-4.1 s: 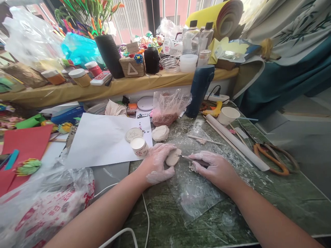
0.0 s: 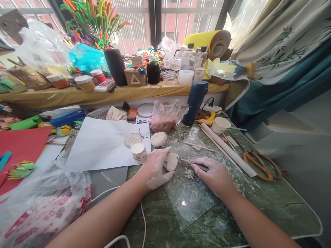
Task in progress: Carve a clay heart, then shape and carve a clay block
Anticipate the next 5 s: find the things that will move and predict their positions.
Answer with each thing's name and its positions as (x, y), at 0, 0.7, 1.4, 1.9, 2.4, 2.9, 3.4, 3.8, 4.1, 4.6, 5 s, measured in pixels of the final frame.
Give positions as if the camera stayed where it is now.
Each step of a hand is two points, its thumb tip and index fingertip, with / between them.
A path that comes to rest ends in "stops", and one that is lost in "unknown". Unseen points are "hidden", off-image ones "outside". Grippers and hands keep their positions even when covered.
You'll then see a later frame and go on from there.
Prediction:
thin metal carving knife: (193, 163) (192, 164) (191, 164) (190, 165) (190, 166) (190, 166) (189, 170) (190, 167) stops
right hand: (194, 166)/(189, 163) (194, 167)/(189, 163) (193, 168)/(188, 164) (192, 168)/(187, 165) (191, 168)/(186, 165) (191, 169)/(186, 166) (190, 172)/(186, 171) (191, 170)/(186, 167) (190, 171)/(186, 167) (192, 168)/(188, 165) (191, 170)/(186, 167)

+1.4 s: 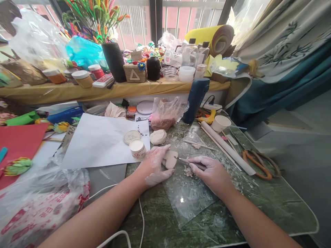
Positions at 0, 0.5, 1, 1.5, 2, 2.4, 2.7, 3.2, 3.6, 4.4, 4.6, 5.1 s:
right hand: (192, 166)/(188, 162) (192, 166)/(186, 163) (190, 167)/(185, 163) (190, 167)/(185, 164) (190, 170)/(185, 169) (190, 168)/(185, 165) (189, 169)/(186, 166) (191, 166)/(187, 163) (190, 168)/(185, 165) stops

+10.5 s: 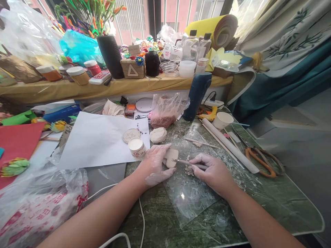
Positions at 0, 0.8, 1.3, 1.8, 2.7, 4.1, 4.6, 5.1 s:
thin metal carving knife: (190, 163) (192, 159) (192, 156) (191, 155) (191, 157) (189, 161) (189, 159) (206, 167)
right hand: (193, 168)/(190, 165) (194, 164)/(191, 160) (193, 160)/(192, 157) (193, 158)/(192, 156) (193, 161)/(191, 158) (191, 165)/(188, 161) (191, 165)/(189, 161) (207, 169)/(205, 166)

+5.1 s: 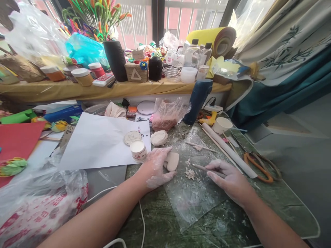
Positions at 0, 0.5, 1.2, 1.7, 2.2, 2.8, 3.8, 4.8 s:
thin metal carving knife: (207, 170) (205, 182) (209, 173) (197, 163) (193, 163) (193, 168) (195, 166) (193, 164)
right hand: (208, 173)/(205, 170) (214, 191)/(198, 179) (214, 180)/(206, 170) (198, 165)/(192, 159) (196, 167)/(189, 160) (197, 172)/(188, 165) (197, 171)/(189, 165) (196, 169)/(187, 161)

